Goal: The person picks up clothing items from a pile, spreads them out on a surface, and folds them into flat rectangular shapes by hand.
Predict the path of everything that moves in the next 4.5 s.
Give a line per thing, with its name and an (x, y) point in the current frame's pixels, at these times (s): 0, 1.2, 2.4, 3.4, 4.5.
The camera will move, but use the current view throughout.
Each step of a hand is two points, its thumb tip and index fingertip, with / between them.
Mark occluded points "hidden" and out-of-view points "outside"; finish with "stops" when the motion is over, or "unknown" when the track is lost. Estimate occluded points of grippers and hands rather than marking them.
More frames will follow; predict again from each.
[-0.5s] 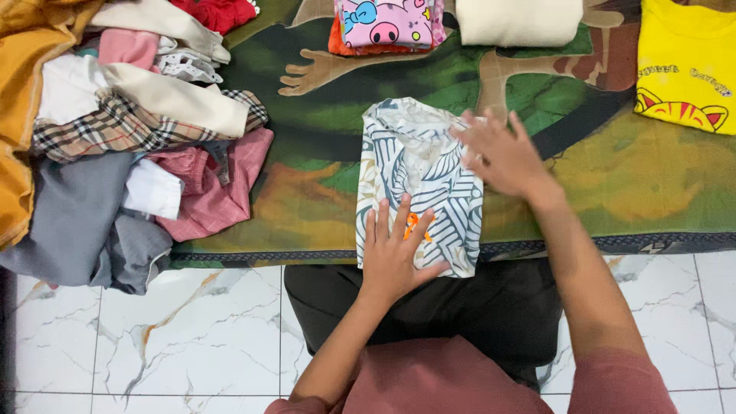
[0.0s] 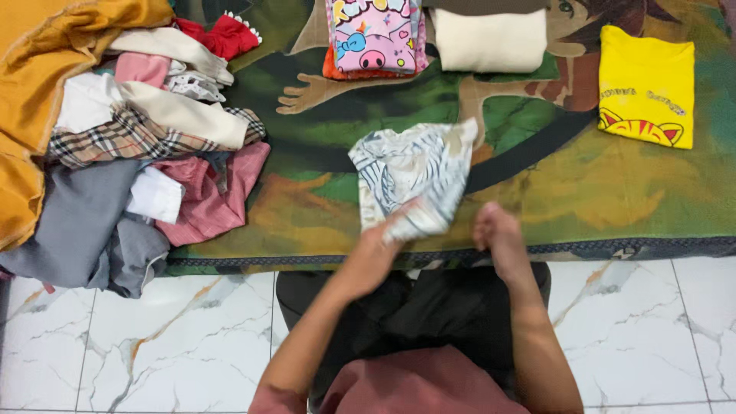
leaf-patterned white shirt: (412, 179) (384, 206) (404, 191) (416, 228) (387, 18)
left hand: (398, 239)/(409, 205) (340, 195)/(301, 172) (402, 232)/(384, 189) (369, 274)/(365, 242) (364, 47)/(350, 33)
right hand: (500, 197)/(486, 219) (405, 165)/(427, 127) (380, 218)/(376, 177) (460, 265)/(445, 282) (422, 41)/outside

